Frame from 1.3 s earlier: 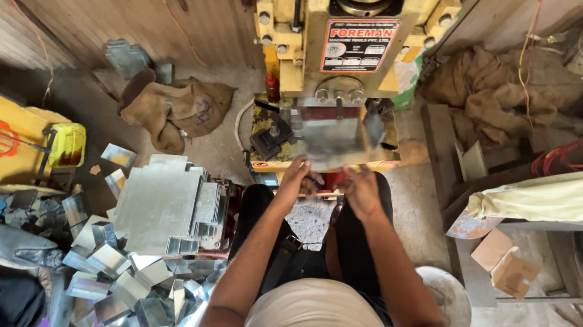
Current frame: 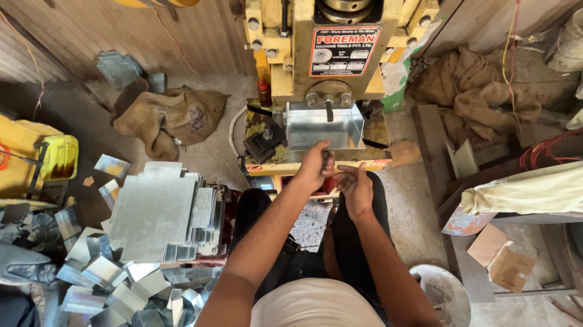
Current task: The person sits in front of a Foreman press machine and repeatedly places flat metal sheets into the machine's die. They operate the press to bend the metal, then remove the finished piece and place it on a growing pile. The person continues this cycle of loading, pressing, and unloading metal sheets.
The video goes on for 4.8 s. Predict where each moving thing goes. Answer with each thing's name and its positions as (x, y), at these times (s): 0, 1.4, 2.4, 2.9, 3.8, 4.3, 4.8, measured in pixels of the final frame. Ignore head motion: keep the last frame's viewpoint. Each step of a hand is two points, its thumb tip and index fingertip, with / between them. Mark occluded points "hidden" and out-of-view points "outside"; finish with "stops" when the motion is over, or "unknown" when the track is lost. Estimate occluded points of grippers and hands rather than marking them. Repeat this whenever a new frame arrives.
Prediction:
bent metal sheet tray: (324, 127) (325, 126) (343, 140) hidden hidden hidden hidden
notched metal sheet: (153, 213) (153, 213) (153, 213) (153, 213) (156, 230) (307, 181) (330, 149)
left hand: (329, 139)/(332, 153) (298, 150)/(285, 131) (329, 212)/(331, 203) (219, 198)/(213, 192) (128, 220)/(110, 227) (270, 167)/(270, 168) (302, 169)/(305, 166)
right hand: (365, 166)/(340, 169) (346, 147)/(359, 128) (377, 156)/(374, 145) (245, 229)/(237, 234) (284, 216)/(274, 217) (340, 214)/(337, 193) (368, 167)/(373, 152)

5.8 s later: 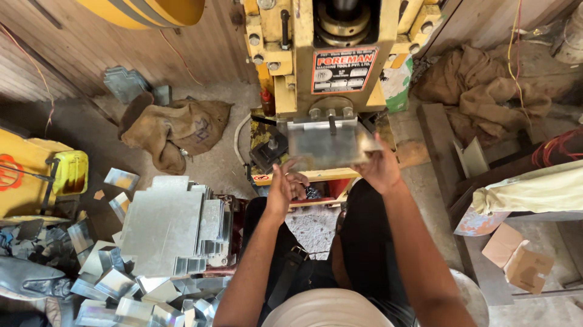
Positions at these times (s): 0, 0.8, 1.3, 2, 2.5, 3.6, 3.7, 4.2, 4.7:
notched metal sheet: (332, 145) (335, 165) (328, 159) (329, 155) (328, 148) (328, 147) (329, 147) (327, 137) (334, 146)
left hand: (272, 167)/(299, 162) (321, 183)/(306, 164) (296, 189)/(300, 189) (281, 175)/(298, 177) (284, 164)/(314, 177) (320, 201)/(327, 202) (325, 201)/(330, 200) (332, 152)/(334, 164) (271, 158)/(295, 154)
right hand: (379, 136)/(363, 138) (373, 216)/(363, 220) (371, 186)/(363, 181) (389, 166)/(370, 161) (366, 146)/(360, 145) (337, 173)/(332, 178) (339, 173)/(333, 177) (374, 167)/(346, 170) (358, 159)/(364, 142)

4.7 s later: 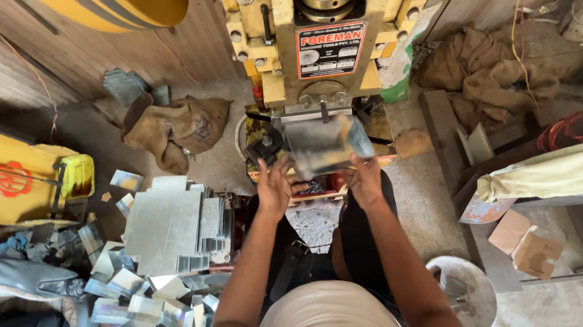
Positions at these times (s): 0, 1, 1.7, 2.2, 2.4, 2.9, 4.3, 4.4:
notched metal sheet: (328, 145) (323, 132) (314, 167) (142, 295) outside hidden hidden hidden
left hand: (263, 160)/(288, 155) (292, 155)/(281, 149) (268, 192)/(276, 196) outside outside (171, 212)/(144, 209) (292, 201)/(286, 189) (302, 212)/(297, 195)
right hand: (351, 158)/(357, 141) (342, 150)/(362, 130) (353, 165)/(373, 150) (239, 231)/(234, 227) (247, 222)/(243, 222) (277, 205)/(273, 202) (347, 195)/(334, 192) (339, 195)/(339, 183)

